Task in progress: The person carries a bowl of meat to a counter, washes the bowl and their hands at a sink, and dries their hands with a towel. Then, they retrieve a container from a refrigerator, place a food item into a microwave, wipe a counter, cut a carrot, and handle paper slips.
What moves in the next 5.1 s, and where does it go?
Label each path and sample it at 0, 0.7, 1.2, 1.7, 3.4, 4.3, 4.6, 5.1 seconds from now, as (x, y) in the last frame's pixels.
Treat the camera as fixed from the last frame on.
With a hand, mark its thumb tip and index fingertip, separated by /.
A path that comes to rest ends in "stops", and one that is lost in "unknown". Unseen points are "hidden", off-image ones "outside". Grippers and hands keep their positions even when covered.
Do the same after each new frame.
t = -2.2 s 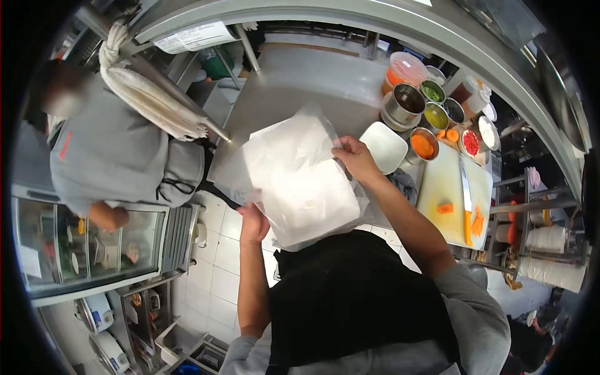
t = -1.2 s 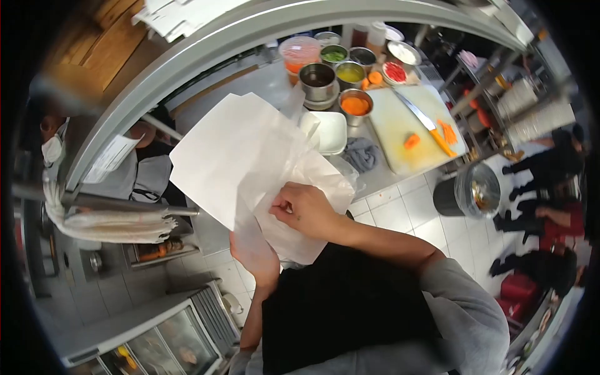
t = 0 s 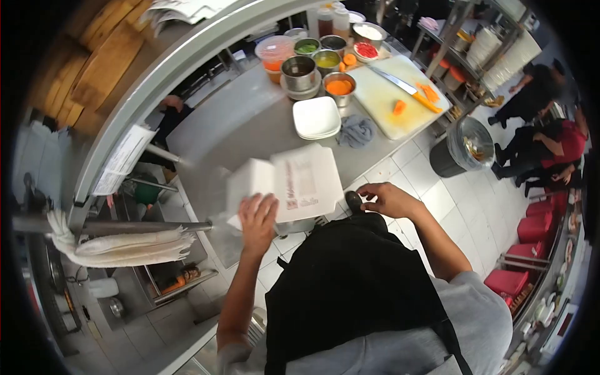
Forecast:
white takeout box with plastic liner: (286, 186) (241, 214) (250, 209) (249, 201) hidden hidden hidden hidden
left hand: (265, 213)/(268, 198) (259, 242)/(254, 232) (245, 234)/(232, 225) (212, 215)/(197, 212) unknown
right hand: (364, 206)/(360, 191) (279, 174)/(270, 157) (256, 171)/(248, 148) (257, 158)/(256, 149) unknown

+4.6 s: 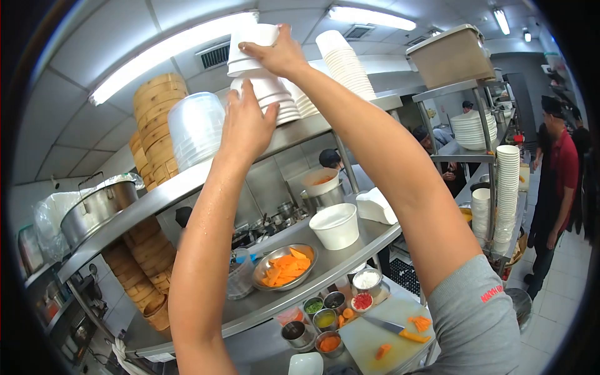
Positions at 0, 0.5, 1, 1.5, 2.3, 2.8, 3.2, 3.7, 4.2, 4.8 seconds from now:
round white paper tub: (253, 49) (229, 250) outside outside outside outside stops
gray wiping cloth: outside outside outside outside outside outside outside outside (331, 374) outside
left hand: (274, 101)/(243, 78) (270, 203)/(231, 154) outside outside outside outside outside outside outside outside
right hand: (239, 48)/(283, 27) (366, 117)/(378, 67) outside outside outside outside outside outside outside outside

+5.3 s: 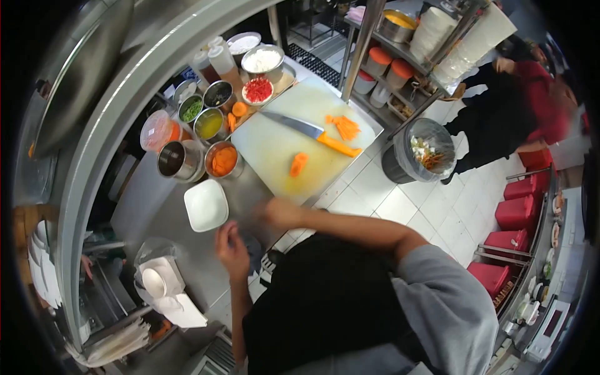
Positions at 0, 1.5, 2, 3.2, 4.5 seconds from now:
gray wiping cloth: (251, 253) (296, 231) (300, 237) (256, 237) (262, 216)
left hand: (234, 228)/(231, 220) (292, 236)/(294, 221) (290, 241)/(296, 228) (234, 223)/(214, 206) (266, 229)/(267, 212)
right hand: (270, 218)/(261, 213) (307, 211)/(303, 213) (302, 214)/(300, 217) (303, 230)/(290, 231) (305, 233)/(293, 234)

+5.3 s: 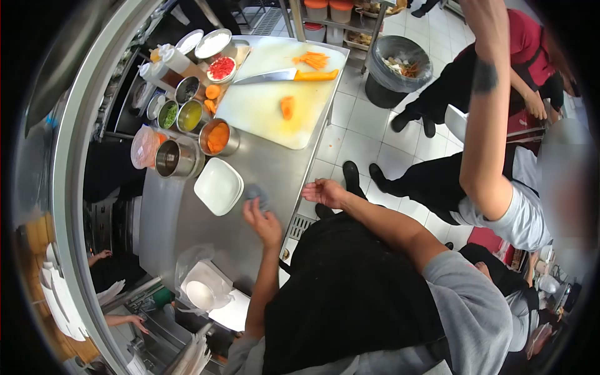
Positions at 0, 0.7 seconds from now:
gray wiping cloth: (256, 197) (331, 227)
left hand: (267, 209)/(263, 196) (313, 237)/(318, 225)
right hand: (315, 178)/(306, 183) (334, 197)/(330, 205)

